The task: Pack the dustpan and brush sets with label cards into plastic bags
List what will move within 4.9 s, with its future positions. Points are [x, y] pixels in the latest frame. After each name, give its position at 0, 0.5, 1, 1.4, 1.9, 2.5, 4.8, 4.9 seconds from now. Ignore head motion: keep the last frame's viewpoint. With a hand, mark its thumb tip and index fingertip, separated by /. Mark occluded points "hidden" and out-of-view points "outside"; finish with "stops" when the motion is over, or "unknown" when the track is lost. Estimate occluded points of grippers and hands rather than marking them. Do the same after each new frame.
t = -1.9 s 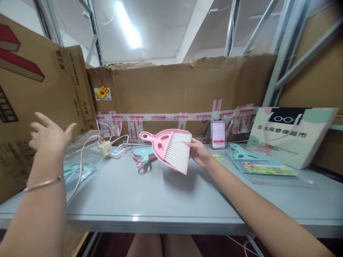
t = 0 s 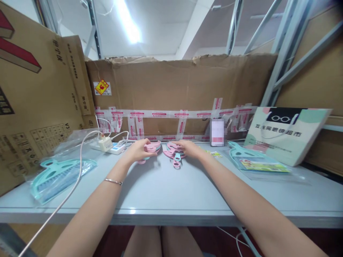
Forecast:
teal dustpan: [253, 158] [253, 158] [245, 156] [259, 152] [166, 142] [150, 134] [163, 145] [161, 145]
teal brush with blue bristles: [253, 157] [253, 157] [244, 156] [259, 151] [166, 141] [150, 133] [163, 144] [162, 144]
yellow-green label card: [264, 166] [264, 166] [248, 163] [213, 156] [168, 145] [192, 136] [213, 152] [213, 152]
clear plastic bag: [265, 165] [265, 165] [251, 160] [264, 157] [168, 148] [156, 138] [68, 141] [68, 141]
left hand: [155, 154]/[150, 147] [155, 141]/[153, 145] [154, 141]/[153, 144] [158, 141]/[158, 144] [157, 134]/[168, 138] [143, 134]/[146, 136] [144, 126]/[149, 124] [145, 129]/[147, 122]

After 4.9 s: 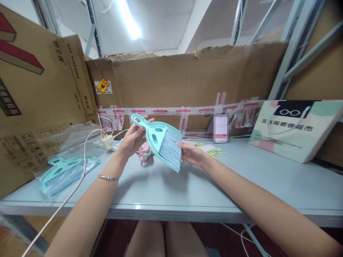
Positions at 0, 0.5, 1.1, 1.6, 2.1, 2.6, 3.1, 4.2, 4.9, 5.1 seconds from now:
teal dustpan: [161, 142] [165, 149] [151, 140] [153, 142] [153, 143] [128, 128] [160, 156] [160, 142] [161, 150] [163, 150]
teal brush with blue bristles: [162, 141] [169, 147] [176, 142] [176, 143] [176, 143] [178, 144] [178, 144] hidden [187, 128] [165, 150]
left hand: [144, 126]/[147, 119] [157, 132]/[154, 123] [148, 140]/[146, 138] [152, 143]/[150, 140] [153, 148]/[151, 146] [87, 117]/[90, 129] [150, 98]/[149, 113] [153, 137]/[152, 135] [153, 143]/[157, 133] [156, 145]/[161, 132]
right hand: [175, 145]/[174, 143] [162, 140]/[162, 136] [181, 149]/[176, 151] [187, 145]/[176, 142] [190, 146]/[186, 149] [192, 135]/[186, 136] [168, 145]/[165, 145] [182, 150]/[178, 147] [200, 118]/[198, 124] [173, 137]/[175, 142]

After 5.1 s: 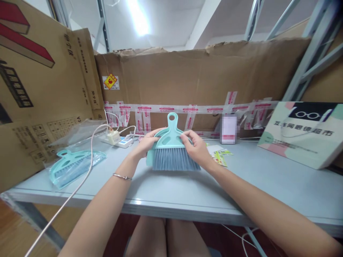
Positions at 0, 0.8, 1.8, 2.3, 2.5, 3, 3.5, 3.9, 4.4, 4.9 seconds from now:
teal dustpan: [169, 147] [172, 151] [171, 152] [170, 151] [170, 151] [169, 152] [168, 157] [165, 150] [165, 144] [166, 143]
teal brush with blue bristles: [173, 148] [172, 153] [171, 153] [169, 151] [169, 151] [169, 152] [166, 156] [164, 148] [164, 141] [164, 139]
yellow-green label card: [215, 149] [215, 149] [215, 149] [209, 149] [206, 149] [206, 125] [167, 167] [167, 162] [167, 146] [169, 144]
left hand: [163, 142]/[168, 129] [172, 141]/[168, 139] [174, 138]/[171, 141] [171, 136]/[168, 140] [171, 136]/[168, 139] [170, 136]/[164, 141] [170, 140]/[162, 145] [161, 135]/[156, 141] [157, 128]/[155, 135] [165, 148]/[164, 139]
right hand: [182, 134]/[183, 140] [179, 143]/[182, 147] [176, 143]/[171, 141] [204, 151]/[209, 149] [203, 153]/[206, 151] [212, 122]/[215, 117] [167, 158]/[167, 161] [164, 160]/[165, 159] [166, 166]/[161, 153] [174, 154]/[164, 149]

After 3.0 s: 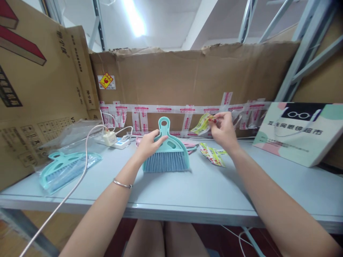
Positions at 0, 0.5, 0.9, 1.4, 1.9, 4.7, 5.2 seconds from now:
teal dustpan: [167, 152] [166, 157] [162, 151] [162, 145] [163, 143] [171, 143] [171, 142]
teal brush with blue bristles: [166, 153] [163, 157] [161, 149] [161, 142] [161, 140] [169, 140] [169, 139]
yellow-green label card: [203, 125] [165, 167] [164, 163] [165, 146] [166, 144] [174, 141] [175, 141]
clear plastic bag: [74, 134] [74, 134] [74, 134] [74, 134] [74, 134] [74, 134] [85, 126]
left hand: [167, 136]/[161, 141] [168, 140]/[159, 145] [158, 135]/[153, 141] [154, 128]/[152, 135] [162, 148]/[161, 140] [65, 103]/[76, 110] [84, 116]/[81, 120]
right hand: [209, 122]/[212, 117] [165, 158]/[164, 162] [161, 161]/[162, 160] [163, 167]/[159, 154] [172, 155]/[161, 150] [175, 141]/[175, 139] [175, 141]/[175, 138]

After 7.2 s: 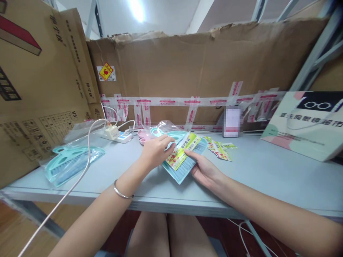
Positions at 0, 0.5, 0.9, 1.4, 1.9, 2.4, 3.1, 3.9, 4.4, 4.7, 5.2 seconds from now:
teal dustpan: [181, 153] [185, 154] [194, 142] [187, 143] [182, 144] [177, 143] [176, 140] [181, 134] [177, 133] [179, 132] [179, 137]
teal brush with blue bristles: [180, 148] [183, 149] [193, 138] [186, 139] [181, 140] [176, 139] [175, 137] [181, 132] [177, 130] [179, 130] [178, 136]
yellow-green label card: [183, 151] [190, 150] [199, 143] [189, 145] [181, 146] [175, 140] [176, 139] [183, 136] [177, 136] [178, 138] [178, 149]
clear plastic bag: [167, 131] [170, 137] [181, 126] [177, 128] [177, 128] [175, 130] [177, 136] [183, 139] [178, 135] [180, 134] [179, 140]
left hand: [173, 144]/[173, 143] [181, 158]/[186, 155] [158, 127]/[152, 119] [181, 151]/[179, 148] [171, 148]/[170, 144] [164, 144]/[164, 142] [168, 153]/[169, 142] [173, 167]/[173, 133] [160, 134]/[160, 139] [165, 138]/[161, 143] [167, 155]/[168, 149]
right hand: [183, 150]/[182, 142] [185, 154]/[187, 146] [197, 145]/[201, 137] [188, 147]/[191, 141] [191, 141]/[187, 140] [190, 141]/[186, 142] [193, 144]/[191, 143] [197, 135]/[201, 147] [209, 135]/[196, 131] [194, 140]/[199, 142] [192, 147]/[192, 140]

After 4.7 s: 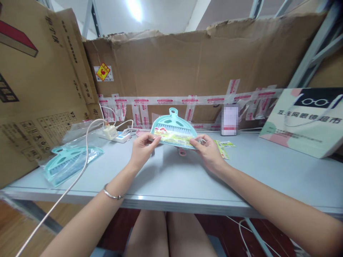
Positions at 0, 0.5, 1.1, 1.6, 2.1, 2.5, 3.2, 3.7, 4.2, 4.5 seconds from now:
pink dustpan: [144, 135] [144, 135] [144, 135] [144, 135] [144, 135] [150, 136] [183, 182] [174, 137] [169, 138] [173, 143]
teal dustpan: [174, 131] [174, 136] [174, 135] [274, 143] [271, 149] [276, 150] stops
teal brush with blue bristles: [174, 129] [173, 135] [173, 134] [273, 140] [270, 148] [275, 148] stops
yellow-green label card: [173, 137] [173, 148] [174, 147] [285, 154] [282, 158] [292, 157] stops
clear plastic bag: [174, 133] [174, 138] [174, 138] [281, 147] [278, 154] [298, 158] stops
left hand: [161, 137]/[157, 142] [163, 154]/[164, 148] [163, 153]/[164, 148] [158, 139]/[155, 137] [148, 139]/[149, 141] [146, 141]/[144, 142] [138, 132]/[137, 139] [164, 124]/[166, 121] [162, 133]/[163, 131] [164, 140]/[167, 135]
right hand: [189, 139]/[195, 141] [187, 145]/[188, 139] [188, 144]/[189, 138] [298, 155]/[300, 150] [297, 156]/[300, 150] [286, 136]/[292, 125] [184, 118]/[178, 122] [180, 131]/[183, 132] [188, 141]/[184, 139] [189, 145]/[186, 141]

